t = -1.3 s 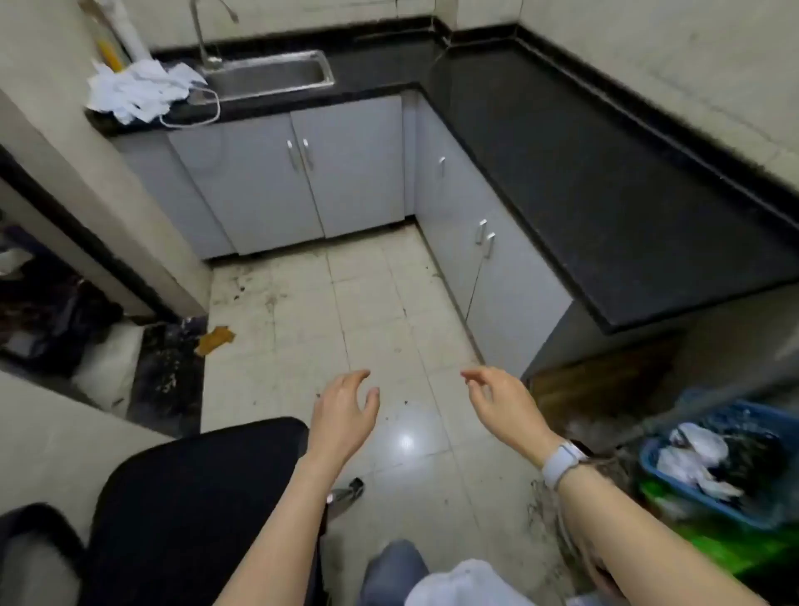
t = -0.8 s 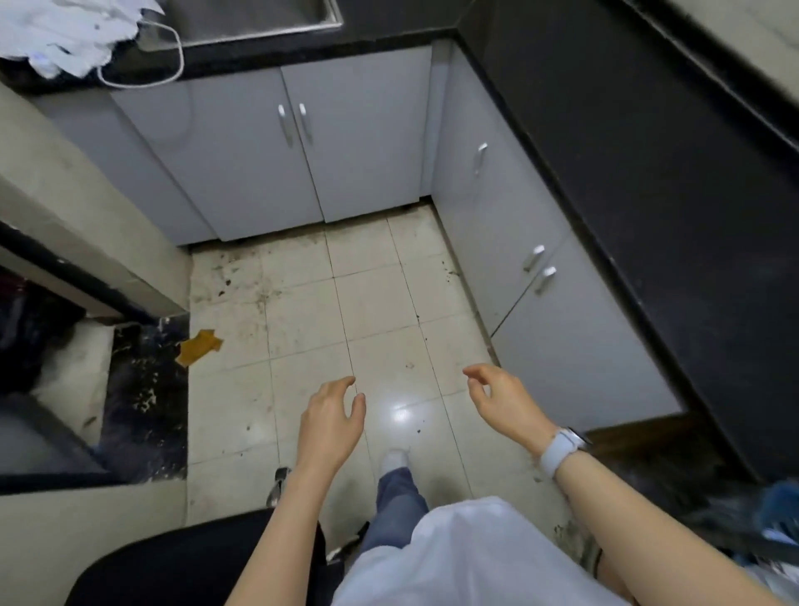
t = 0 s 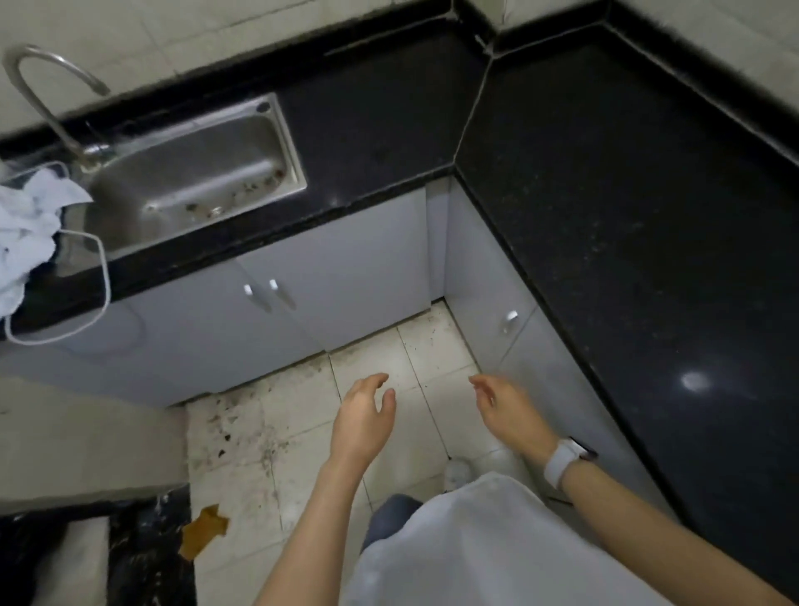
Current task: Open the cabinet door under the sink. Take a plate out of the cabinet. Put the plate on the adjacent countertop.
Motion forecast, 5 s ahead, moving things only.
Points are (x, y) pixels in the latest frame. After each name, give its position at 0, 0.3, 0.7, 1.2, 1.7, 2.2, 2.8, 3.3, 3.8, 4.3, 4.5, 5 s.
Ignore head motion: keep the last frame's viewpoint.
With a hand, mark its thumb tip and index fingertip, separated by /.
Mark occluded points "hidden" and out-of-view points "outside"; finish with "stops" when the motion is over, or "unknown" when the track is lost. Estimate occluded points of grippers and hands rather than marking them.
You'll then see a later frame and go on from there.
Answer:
gray cabinet door: (481, 287) (481, 287) (481, 287) (472, 279) (460, 273) (416, 261) (405, 236) stops
white plate with red patterned rim: hidden hidden hidden hidden (510, 281) (510, 281) (510, 281) (510, 281) (503, 281) (435, 312) (440, 319) (632, 463)
left hand: (389, 387)/(385, 371) (404, 299)/(405, 291) (446, 258)/(455, 257) (502, 329)/(518, 317) (452, 342)/(470, 326) (387, 272)/(399, 249) (406, 282)/(422, 262) (464, 308)/(486, 292) (447, 300)/(458, 286) (414, 292)/(424, 291) (438, 288)/(451, 287) (619, 367)/(650, 366)
right hand: (480, 391)/(470, 381) (476, 322)/(472, 318) (485, 323)/(487, 323) (541, 344)/(561, 374) (474, 344)/(486, 329) (381, 335)/(379, 312) (434, 327)/(433, 319) (506, 309)/(504, 309) (495, 311)/(500, 310) (425, 370)/(432, 370) (436, 388)/(444, 388) (584, 554)/(598, 542)

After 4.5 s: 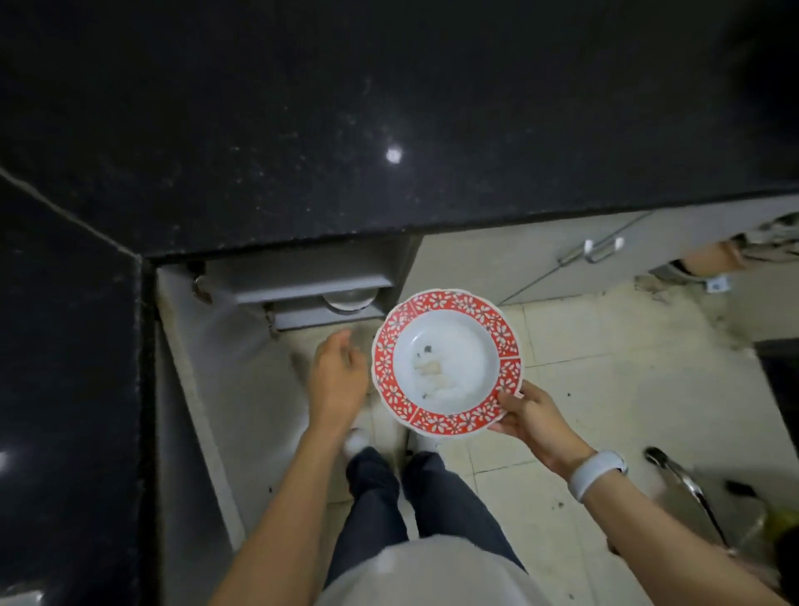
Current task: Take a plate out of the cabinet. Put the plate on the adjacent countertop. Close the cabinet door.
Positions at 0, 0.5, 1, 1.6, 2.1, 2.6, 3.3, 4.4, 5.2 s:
gray cabinet door: (233, 394) (233, 394) (233, 394) (233, 394) (233, 394) (233, 394) (233, 394) (243, 421) (266, 327)
white plate with red patterned rim: (447, 362) (754, 214) outside outside outside outside outside hidden hidden
left hand: (354, 349)/(352, 331) (560, 185)/(557, 157) (701, 113)/(691, 82) (725, 32)/(711, 3) (735, 23)/outside (731, 25)/outside (713, 59)/(687, 55) (299, 601)/(249, 603) (294, 374)/(280, 317)
right hand: (495, 389)/(488, 379) (726, 294)/(714, 278) outside outside outside outside (792, 35)/(772, 37) (292, 458)/(242, 467) (380, 375)/(343, 342)

